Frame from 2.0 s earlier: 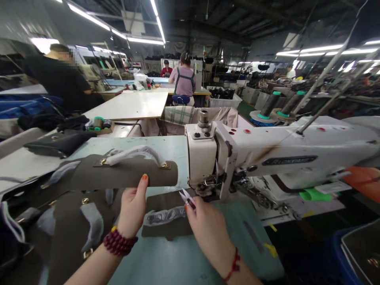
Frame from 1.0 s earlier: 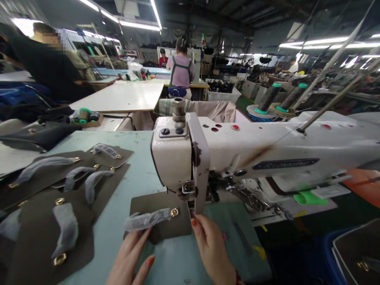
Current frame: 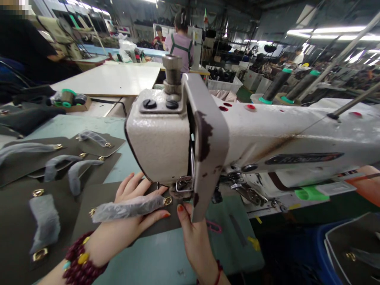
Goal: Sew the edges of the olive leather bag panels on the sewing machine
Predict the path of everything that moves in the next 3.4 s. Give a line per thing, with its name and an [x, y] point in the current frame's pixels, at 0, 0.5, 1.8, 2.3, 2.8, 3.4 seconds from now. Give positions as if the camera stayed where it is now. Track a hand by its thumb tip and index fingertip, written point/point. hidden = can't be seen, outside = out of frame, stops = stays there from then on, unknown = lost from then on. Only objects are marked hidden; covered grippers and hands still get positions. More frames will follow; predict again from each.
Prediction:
olive leather panel with wrapped handle: [131, 209] [133, 210] [126, 212] [142, 207] [148, 191] [139, 200]
right hand: [180, 205]/[171, 208] [190, 212]/[179, 209] [179, 210]/[169, 228] [179, 197]/[173, 210] [178, 192]/[171, 210] [182, 195]/[171, 217]

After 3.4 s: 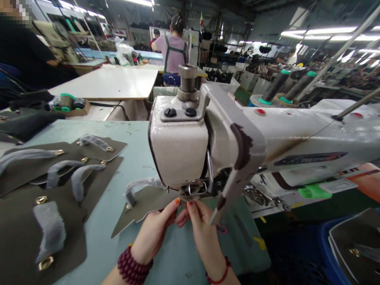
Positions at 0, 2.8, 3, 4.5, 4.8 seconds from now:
olive leather panel with wrapped handle: [145, 204] [146, 254] [169, 260] [179, 247] [177, 240]
right hand: [188, 198]/[178, 220] [175, 204]/[181, 223] [180, 206]/[182, 222] [189, 227]/[191, 248] [188, 215]/[192, 234]

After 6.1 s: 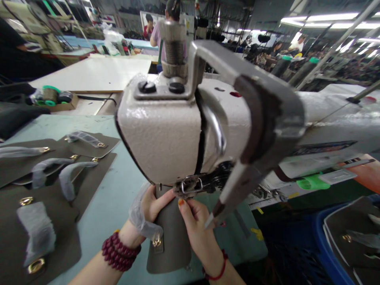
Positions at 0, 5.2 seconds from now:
olive leather panel with wrapped handle: [170, 228] [176, 210]
left hand: [178, 187]/[183, 182] [176, 189]/[172, 180]
right hand: [182, 201]/[184, 219] [193, 195]/[193, 204]

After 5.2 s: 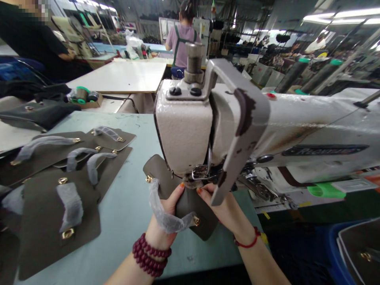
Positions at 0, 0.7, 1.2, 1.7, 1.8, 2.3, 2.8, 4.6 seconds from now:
olive leather panel with wrapped handle: [183, 202] [183, 200] [183, 200] [176, 196] [170, 194] [173, 198] [171, 197] [161, 188]
right hand: [200, 189]/[199, 199] [199, 188]/[194, 193] [194, 190]/[190, 200] [190, 201]/[187, 218] [190, 202]/[185, 220] [188, 210]/[187, 226] [191, 210]/[185, 226] [193, 194]/[190, 204]

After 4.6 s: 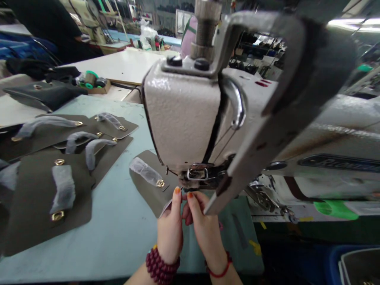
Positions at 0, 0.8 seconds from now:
olive leather panel with wrapped handle: [156, 182] [138, 186]
left hand: [179, 198]/[183, 192] [165, 202]/[175, 180]
right hand: [189, 194]/[184, 204] [183, 187]/[181, 206]

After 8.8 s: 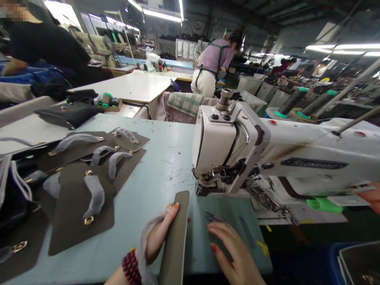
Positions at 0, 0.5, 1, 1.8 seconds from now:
olive leather panel with wrapped handle: [175, 240] [174, 244] [152, 262] [164, 201]
right hand: [221, 243]/[212, 228] [206, 215]/[204, 206] [217, 215]/[210, 215] [175, 199]/[173, 191]

